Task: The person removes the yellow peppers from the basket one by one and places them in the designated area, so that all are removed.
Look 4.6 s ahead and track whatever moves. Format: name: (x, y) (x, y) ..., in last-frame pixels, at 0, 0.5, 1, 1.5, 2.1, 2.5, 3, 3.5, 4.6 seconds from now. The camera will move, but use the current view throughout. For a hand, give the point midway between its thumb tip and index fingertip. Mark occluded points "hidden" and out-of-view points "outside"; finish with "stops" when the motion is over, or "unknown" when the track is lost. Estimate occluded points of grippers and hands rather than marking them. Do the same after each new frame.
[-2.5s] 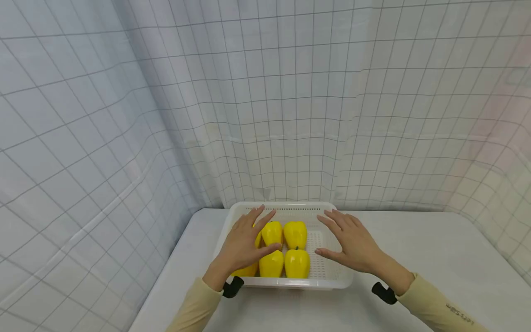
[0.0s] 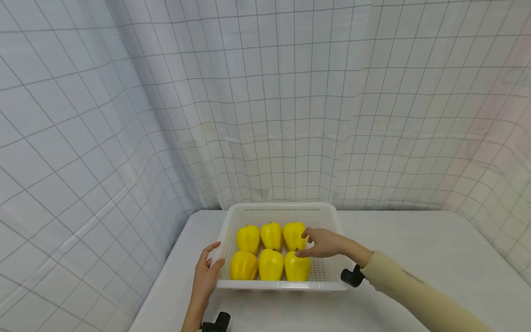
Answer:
yellow bell pepper: (298, 267) (298, 267) (298, 267) (298, 266) (298, 267) (299, 266) (298, 264) (300, 260) (309, 232)
right hand: (290, 247) (289, 255) (287, 260) (287, 260) (287, 260) (289, 259) (289, 254) (289, 248) (298, 219)

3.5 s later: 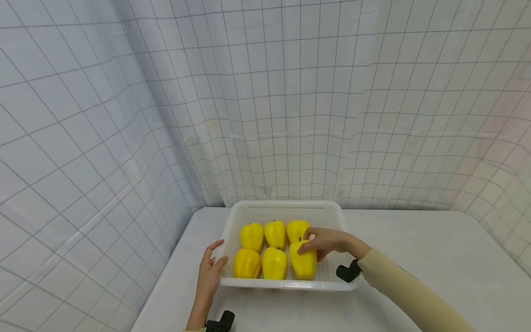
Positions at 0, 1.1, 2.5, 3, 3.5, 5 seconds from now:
yellow bell pepper: (303, 259) (313, 231) (355, 216) (364, 219) (366, 228) (368, 235)
right hand: (292, 246) (302, 218) (349, 202) (361, 206) (363, 215) (368, 223)

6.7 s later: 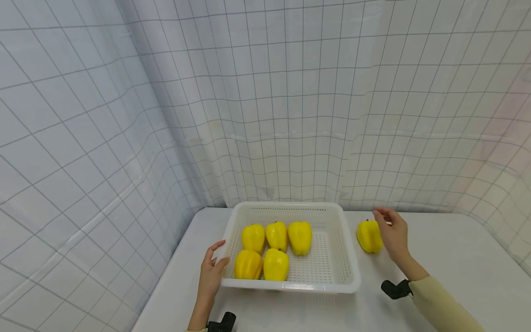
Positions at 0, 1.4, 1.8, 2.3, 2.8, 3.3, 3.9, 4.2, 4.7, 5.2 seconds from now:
right hand: (366, 210) (298, 216) (292, 219) (290, 225) (292, 228) (291, 230) (290, 231) (292, 231) (293, 227) (294, 222)

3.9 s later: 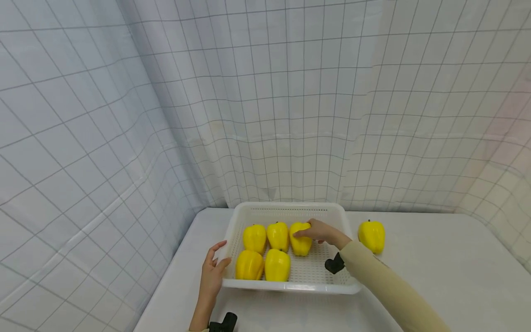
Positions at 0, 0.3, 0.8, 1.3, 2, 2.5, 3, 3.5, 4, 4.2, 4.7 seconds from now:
yellow bell pepper: (300, 239) (303, 238) (304, 236) (303, 232) (305, 226) (311, 222) (322, 218) (336, 216) (357, 218) (366, 218) (385, 220)
right hand: (292, 232) (293, 232) (295, 227) (296, 223) (298, 218) (304, 212) (314, 207) (329, 205) (350, 207) (360, 206) (380, 209)

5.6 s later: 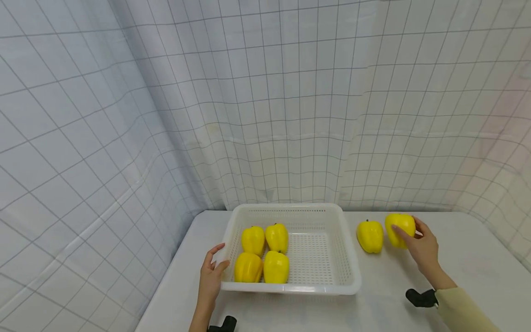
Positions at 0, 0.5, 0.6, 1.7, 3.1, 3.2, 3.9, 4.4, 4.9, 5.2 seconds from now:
right hand: (397, 221) (397, 227) (397, 228) (399, 230) (395, 217) (393, 216) (354, 217) (315, 231) (293, 240) (282, 246)

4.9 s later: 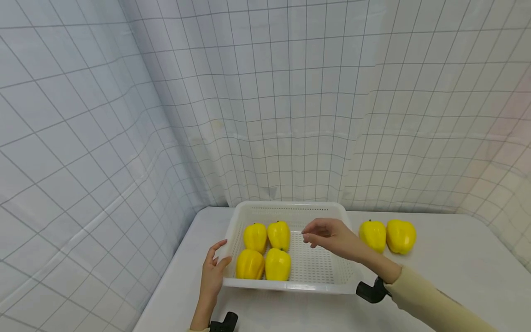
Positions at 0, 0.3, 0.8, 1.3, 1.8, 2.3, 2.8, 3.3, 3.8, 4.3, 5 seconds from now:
right hand: (295, 238) (284, 244) (274, 246) (269, 252) (266, 257) (265, 257) (264, 256) (264, 257) (265, 258) (266, 254) (267, 245)

